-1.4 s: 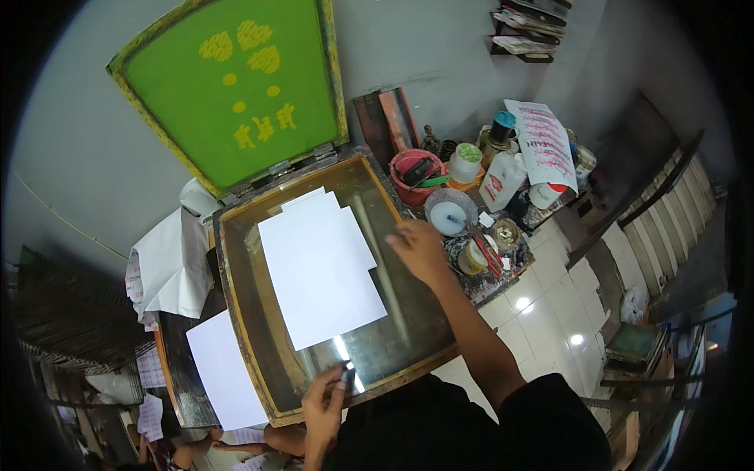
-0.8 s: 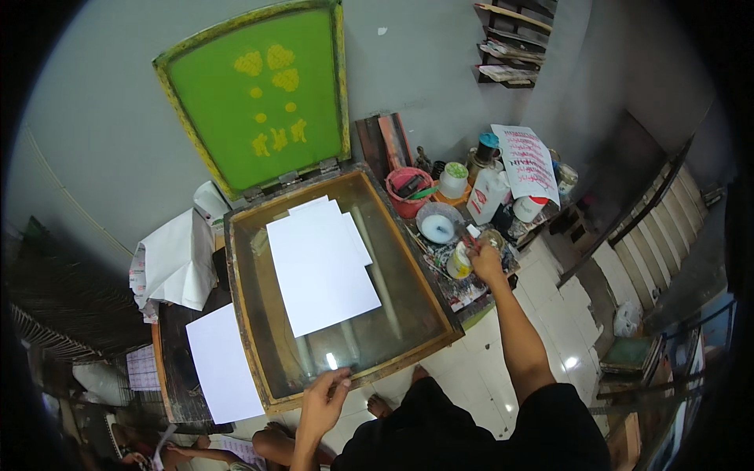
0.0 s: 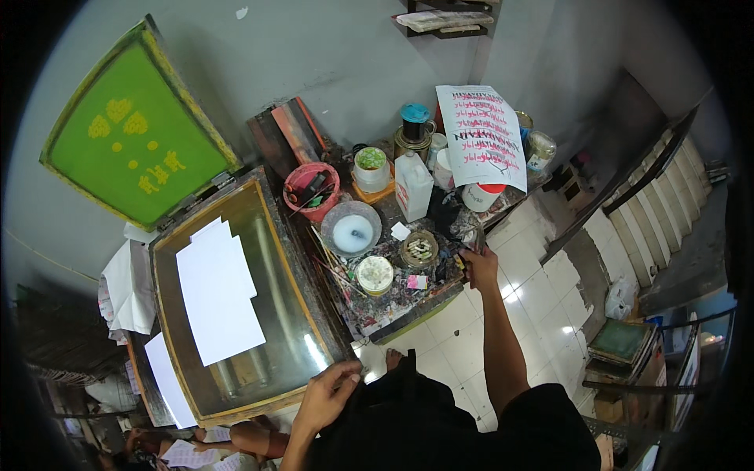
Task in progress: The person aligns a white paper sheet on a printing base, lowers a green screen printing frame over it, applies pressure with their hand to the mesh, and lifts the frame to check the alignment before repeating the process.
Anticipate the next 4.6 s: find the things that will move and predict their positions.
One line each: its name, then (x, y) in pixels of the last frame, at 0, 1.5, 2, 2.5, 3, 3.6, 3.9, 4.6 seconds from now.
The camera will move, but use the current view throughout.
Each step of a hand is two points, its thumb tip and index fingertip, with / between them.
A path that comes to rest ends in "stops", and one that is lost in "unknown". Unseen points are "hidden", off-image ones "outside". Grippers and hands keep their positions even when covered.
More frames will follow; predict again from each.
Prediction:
red-handled utility knife: (477, 244) (534, 280) (354, 328) (313, 356) (321, 372) (393, 382) (369, 378) (368, 377)
black cloth strip: hidden (475, 312) (315, 355) (287, 369) (308, 391) (354, 358) (343, 389) (365, 356)
left hand: (355, 377)/(357, 365) (455, 331)/(455, 328) (316, 363)/(329, 354) (272, 382)/(293, 388) (289, 396)/(298, 398) (340, 359)/(344, 361) (346, 353)/(345, 351) (346, 372)/(343, 364)
right hand: (463, 251)/(469, 252) (509, 283)/(502, 273) (348, 329)/(339, 315) (302, 369)/(295, 334) (301, 389)/(314, 367) (387, 393)/(390, 392) (366, 389)/(379, 389) (366, 394)/(380, 390)

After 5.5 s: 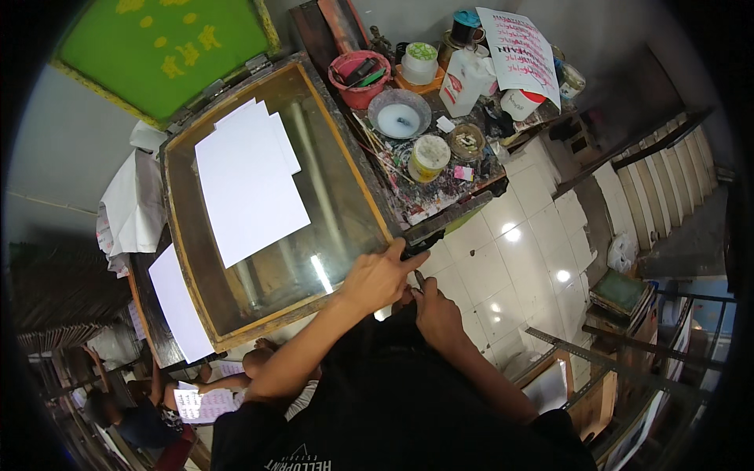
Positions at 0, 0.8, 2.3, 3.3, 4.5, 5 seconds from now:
left hand: (400, 275)/(417, 257) (399, 262)/(402, 256) stops

